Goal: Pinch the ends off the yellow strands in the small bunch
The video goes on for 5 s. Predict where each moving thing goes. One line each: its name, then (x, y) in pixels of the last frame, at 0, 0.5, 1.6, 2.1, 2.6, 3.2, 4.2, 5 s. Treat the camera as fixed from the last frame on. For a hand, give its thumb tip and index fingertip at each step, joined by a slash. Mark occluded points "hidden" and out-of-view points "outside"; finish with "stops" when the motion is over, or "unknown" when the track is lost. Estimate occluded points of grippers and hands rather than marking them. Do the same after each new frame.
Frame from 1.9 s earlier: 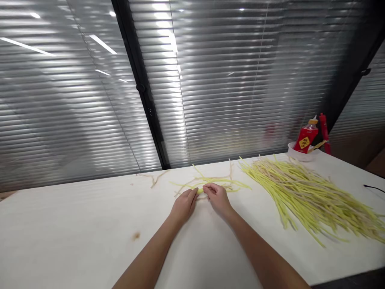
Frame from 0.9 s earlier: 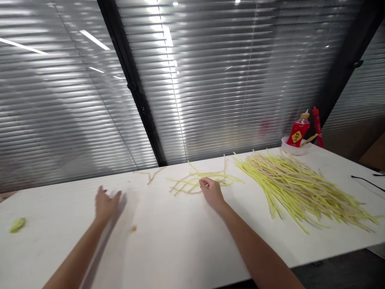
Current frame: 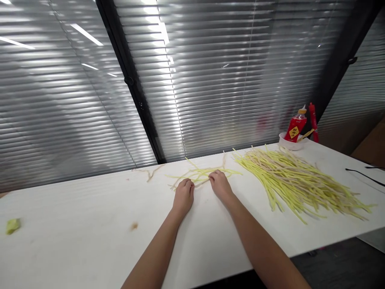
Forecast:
beige pipe-cleaner strand: (202, 183) (198, 170) (201, 161) (197, 160) (201, 171) (202, 169) (194, 168) (198, 166)
left hand: (193, 186)/(196, 187) (182, 178)/(184, 177) (183, 178)/(186, 176) (184, 175)/(188, 176) (196, 181)/(198, 187) (197, 184)/(197, 183) stops
right hand: (212, 177)/(207, 178) (212, 172)/(210, 171) (223, 164)/(222, 157) (215, 166)/(218, 158) (197, 179)/(195, 182) (195, 186)/(196, 190) (196, 188)/(194, 189) (194, 187)/(199, 187)

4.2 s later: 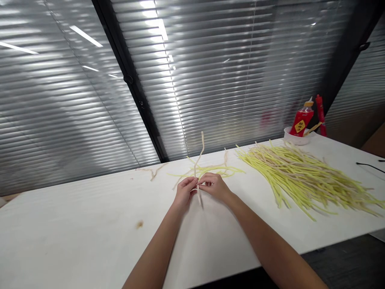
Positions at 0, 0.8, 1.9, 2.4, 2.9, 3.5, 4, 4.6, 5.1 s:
beige pipe-cleaner strand: (196, 165) (197, 163) (191, 168) (186, 171) (195, 175) (199, 177) (199, 176) (198, 179) (197, 193)
left hand: (198, 179)/(198, 180) (199, 180)/(198, 180) (197, 178)/(196, 179) (198, 181)/(200, 182) (194, 176)/(195, 178) (198, 177)/(197, 179) (185, 172)/(187, 172) (178, 172)/(181, 170) (191, 175)/(194, 172)
right hand: (199, 186)/(197, 186) (197, 185)/(202, 184) (199, 180)/(202, 183) (202, 175)/(204, 181) (198, 180)/(196, 178) (201, 174)/(202, 175) (204, 171)/(205, 172) (210, 167)/(210, 164) (196, 180)/(196, 180)

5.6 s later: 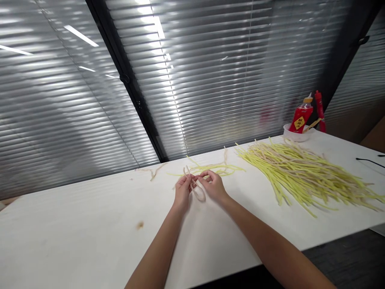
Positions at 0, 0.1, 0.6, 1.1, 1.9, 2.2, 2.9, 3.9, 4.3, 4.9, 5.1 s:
beige pipe-cleaner strand: (198, 193) (198, 194) (197, 201) (195, 203) (197, 202) (197, 202) (202, 201) (200, 193) (191, 186) (189, 187) (190, 191)
left hand: (192, 174)/(194, 177) (195, 175)/(196, 179) (201, 179)/(203, 187) (200, 180)/(205, 188) (199, 183)/(206, 189) (200, 183)/(207, 190) (197, 176)/(199, 175) (187, 174)/(186, 176) (180, 173)/(179, 176) (177, 172)/(175, 177) (175, 171)/(173, 177)
right hand: (199, 178)/(200, 177) (202, 174)/(202, 174) (199, 175)/(199, 175) (198, 177)/(197, 175) (198, 177)/(197, 177) (198, 176)/(198, 177) (199, 176)/(204, 175) (194, 183)/(193, 181) (193, 195)/(192, 191) (194, 193)/(196, 198) (193, 196)/(197, 198)

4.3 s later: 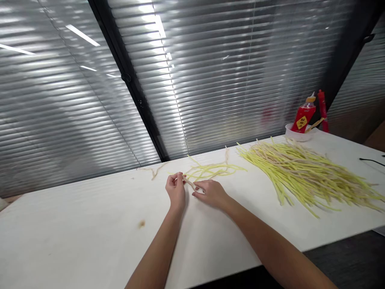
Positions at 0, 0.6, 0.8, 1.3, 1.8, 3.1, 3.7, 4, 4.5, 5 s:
beige pipe-cleaner strand: (192, 185) (190, 186) (191, 190) (190, 190) (189, 190) (188, 188) (187, 188) (186, 186) (188, 181) (191, 178)
left hand: (181, 173)/(181, 175) (178, 172)/(176, 176) (177, 171)/(175, 176) (172, 171)/(171, 177) (172, 171)/(172, 177) (168, 171)/(169, 178) (168, 172)/(168, 178) (169, 174)/(169, 178) (170, 174)/(170, 176) (179, 174)/(180, 177)
right hand: (194, 194)/(193, 190) (196, 192)/(197, 197) (194, 196)/(198, 198) (195, 195)/(195, 190) (194, 192)/(194, 190) (195, 192)/(196, 190) (196, 191)/(198, 196) (196, 189)/(198, 192) (198, 184)/(200, 187) (197, 179)/(197, 175)

